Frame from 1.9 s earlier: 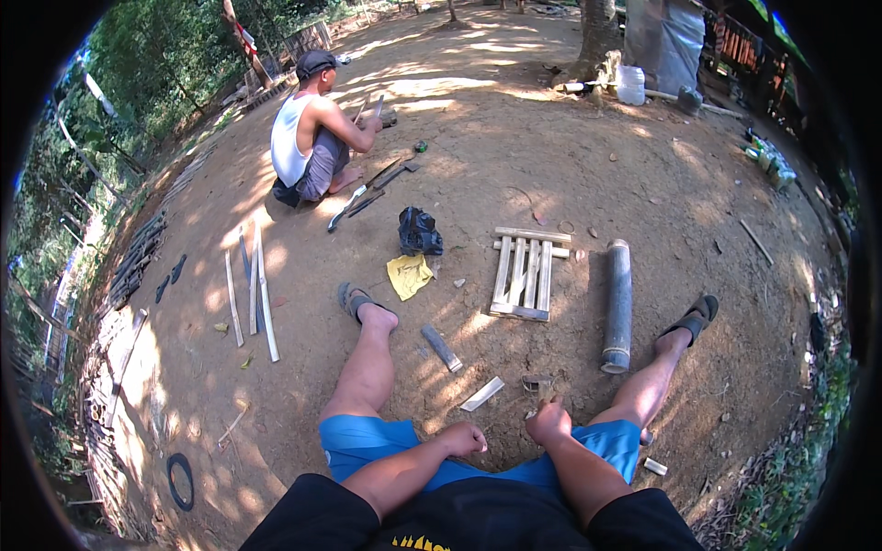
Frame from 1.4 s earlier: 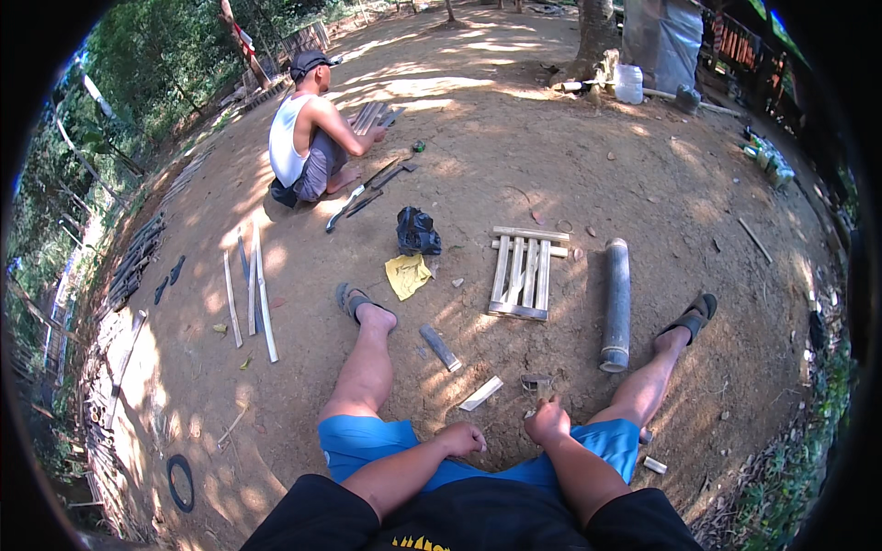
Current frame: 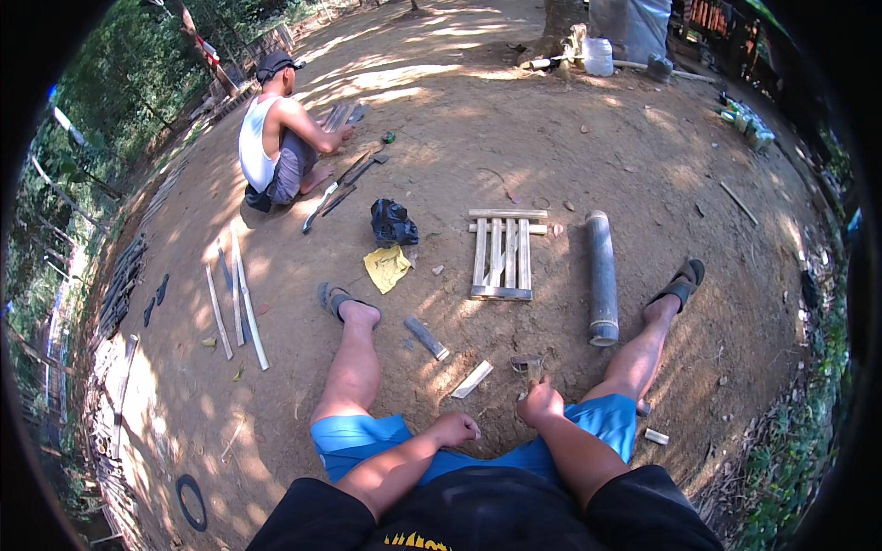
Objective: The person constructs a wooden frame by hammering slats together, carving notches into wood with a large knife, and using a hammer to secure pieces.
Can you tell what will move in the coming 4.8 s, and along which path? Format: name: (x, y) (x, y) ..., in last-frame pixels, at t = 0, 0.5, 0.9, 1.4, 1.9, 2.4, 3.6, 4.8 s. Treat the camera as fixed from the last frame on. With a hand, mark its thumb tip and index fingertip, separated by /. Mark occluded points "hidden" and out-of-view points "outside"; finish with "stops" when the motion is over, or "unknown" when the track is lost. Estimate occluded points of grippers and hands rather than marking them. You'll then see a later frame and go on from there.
wooden-handled hammer: (533, 376) (533, 374) (533, 375) (534, 376) (533, 374) (536, 374) (556, 386) (514, 347)
left hand: (479, 436)/(478, 433) (480, 438)/(480, 434) (480, 438)/(479, 435) (480, 439)/(480, 434) (481, 438)/(480, 435) (485, 433)/(485, 431) (483, 315)/(481, 316) (479, 297)/(479, 294)
right hand: (531, 400)/(534, 388) (531, 400)/(534, 391) (530, 400)/(534, 390) (529, 401)/(536, 390) (530, 402)/(535, 391) (532, 398)/(537, 388) (566, 402)/(570, 383) (514, 361)/(517, 349)

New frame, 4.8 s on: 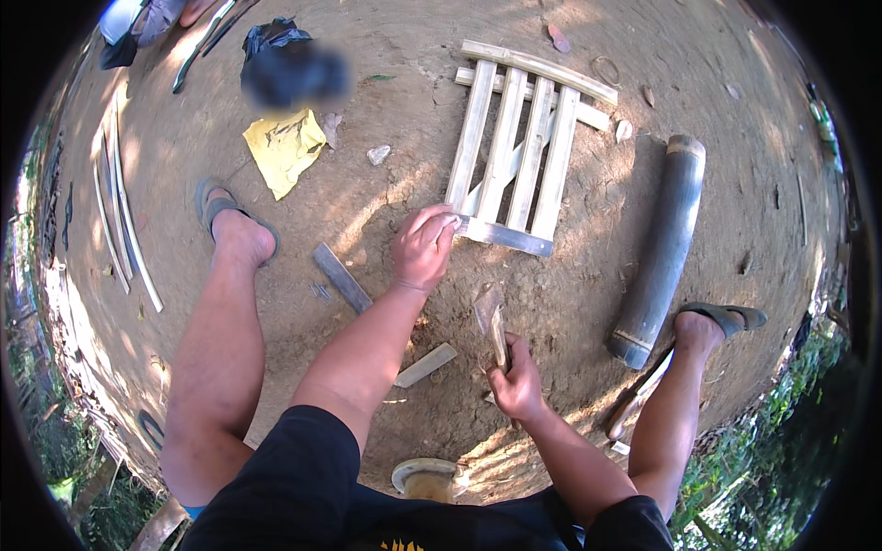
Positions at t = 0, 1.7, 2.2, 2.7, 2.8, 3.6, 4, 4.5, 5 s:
wooden-handled hammer: (496, 335) (483, 263) (508, 265) (499, 258) (512, 265) (502, 275) (516, 276) (500, 263) (512, 258)
right hand: (490, 368)/(500, 337) (494, 300)/(504, 266) (495, 300)/(505, 265) (500, 300)/(510, 262) (498, 300)/(509, 263) (503, 326)/(516, 287) (497, 315)/(510, 276) (502, 307)/(515, 271) (506, 300)/(521, 263)

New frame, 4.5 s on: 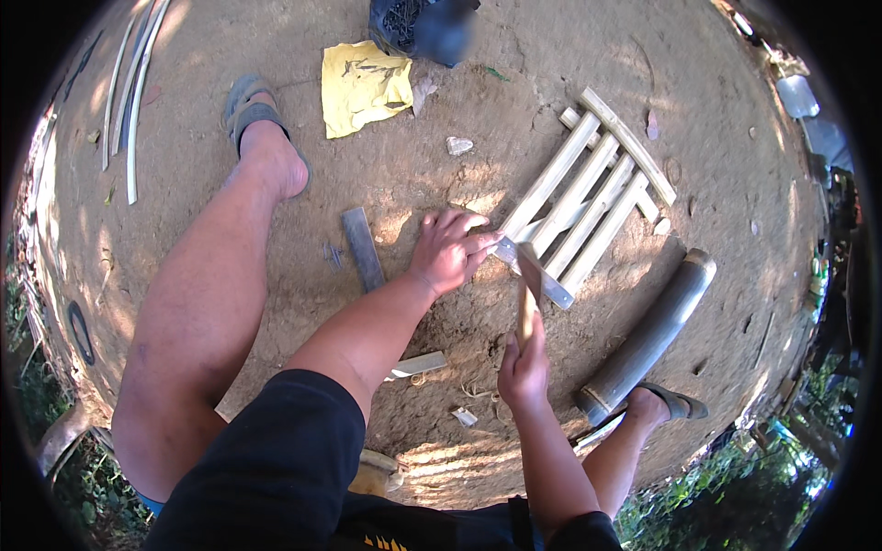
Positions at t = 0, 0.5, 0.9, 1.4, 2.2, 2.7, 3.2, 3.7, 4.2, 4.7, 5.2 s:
slatted bamboo frame: (583, 197) (583, 197) (583, 197) (583, 197) (583, 197) (583, 197) (583, 197) (583, 197) (583, 197) (579, 205) (592, 219)
wooden-handled hammer: (528, 299) (546, 302) (545, 301) (546, 345) (547, 315) (526, 288) (518, 293) (537, 305) (549, 319) (526, 351) (530, 360)
left hand: (480, 249)/(497, 236) (480, 247)/(496, 236) (483, 252)/(495, 241) (476, 249)/(496, 234) (484, 247)/(497, 236) (483, 248)/(494, 237) (477, 250)/(494, 238) (480, 247)/(495, 236) (479, 244)/(490, 235) (490, 233)/(480, 217) (510, 237)/(505, 238)
right hand: (514, 339)/(539, 312) (524, 336)/(551, 309) (515, 338)/(540, 313) (507, 338)/(525, 319) (510, 336)/(529, 319) (516, 335)/(531, 317) (509, 335)/(528, 315) (507, 336)/(526, 316) (528, 356)/(545, 339) (526, 360)/(557, 349) (583, 293)/(570, 294)

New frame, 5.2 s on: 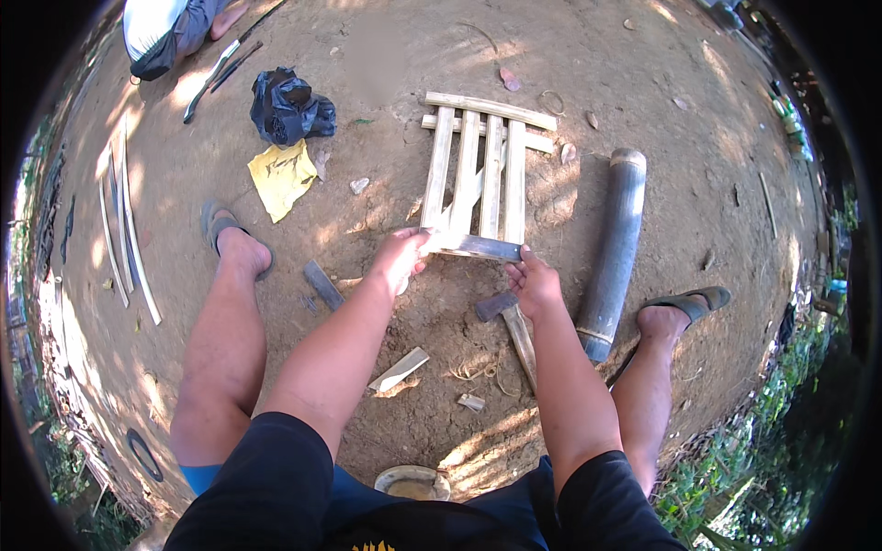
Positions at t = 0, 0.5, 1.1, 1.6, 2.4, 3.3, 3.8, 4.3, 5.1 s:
slatted bamboo frame: (478, 179) (480, 180) (432, 302) (405, 332) (420, 323) outside outside outside outside
left hand: (428, 230)/(430, 234) (426, 218)/(428, 226) (366, 271)/(375, 295) (357, 285)/(365, 296) (385, 305)/(381, 261) (241, 499)/(273, 422) (280, 550)/(308, 520) outside outside/(250, 539)
right hand: (522, 246)/(515, 254) (532, 240)/(527, 243) (530, 276)/(516, 275) (453, 335)/(448, 290) (482, 319)/(495, 280) outside/(514, 517) outside unknown

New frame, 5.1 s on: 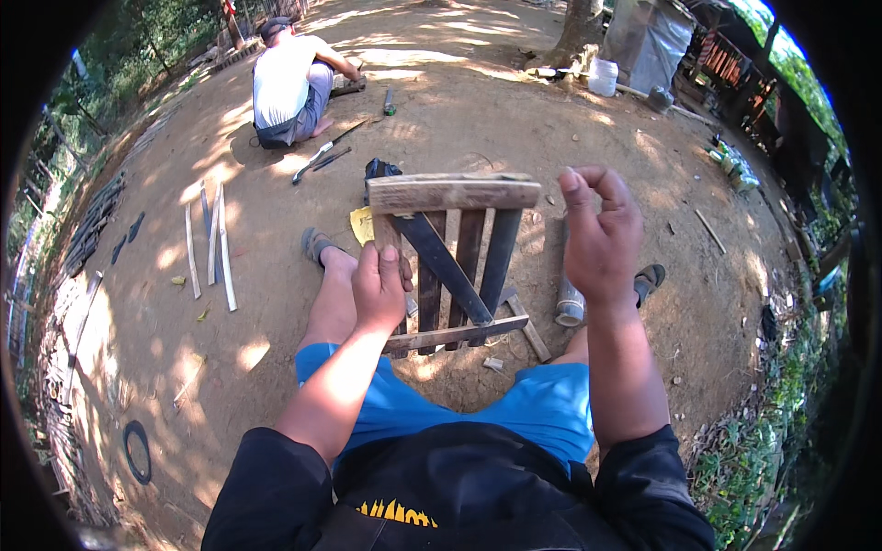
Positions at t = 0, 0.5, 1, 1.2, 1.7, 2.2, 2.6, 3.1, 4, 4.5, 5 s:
slatted bamboo frame: (452, 269) (406, 231) (408, 242) (405, 242) (400, 242) (400, 242) (398, 241) (413, 266) (464, 259) (458, 231) (458, 231)
left hand: (388, 244)/(394, 257) (312, 223)/(330, 222) (316, 237)/(332, 231) (314, 239)/(331, 234) (311, 242)/(329, 238) (310, 241)/(328, 238) (309, 240)/(327, 236) (333, 250)/(351, 251) (436, 239)/(425, 242) (379, 256)/(372, 261) (403, 313)/(384, 316)
right hand: (563, 178)/(564, 189) (570, 313)/(570, 321) (537, 317)/(538, 314) (526, 331)/(528, 327) (515, 340)/(519, 334) (512, 344)/(517, 336) (509, 346)/(514, 337) (537, 317)/(528, 316) (525, 265)/(518, 281) (525, 281)/(538, 281) (550, 348)/(567, 350)

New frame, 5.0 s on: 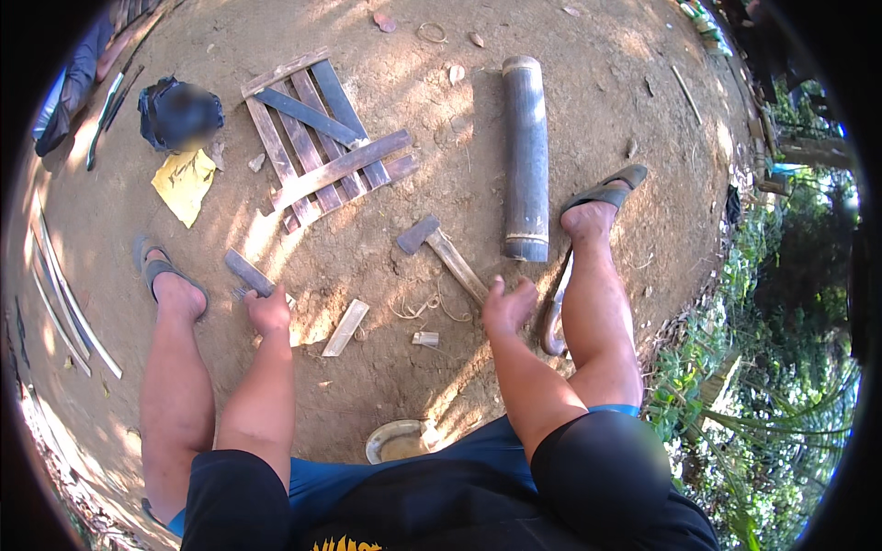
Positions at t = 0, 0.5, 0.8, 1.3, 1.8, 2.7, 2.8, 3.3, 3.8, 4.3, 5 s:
short wide bamboo slat: (255, 278) (256, 275) (292, 263) (235, 389) outside outside outside outside outside outside outside
machete: (564, 280) (559, 272) (573, 251) (564, 243) (535, 276) (473, 518) outside outside outside hidden outside
left hand: (274, 285)/(254, 293) (279, 299)/(261, 291) (305, 302)/(289, 284) (238, 348)/(222, 332) (172, 502)/(167, 469) outside (147, 533)/(155, 526) outside outside outside/(386, 532) (359, 541)/(393, 522)
right hand: (492, 281)/(516, 279) (538, 303)/(547, 308) (547, 289)/(551, 296) (510, 289)/(512, 286) (470, 283)/(465, 283) (405, 462)/(411, 421) (391, 482)/(392, 446) outside/(358, 547) outside/(366, 530) (462, 513)/(481, 470) (450, 496)/(446, 506)

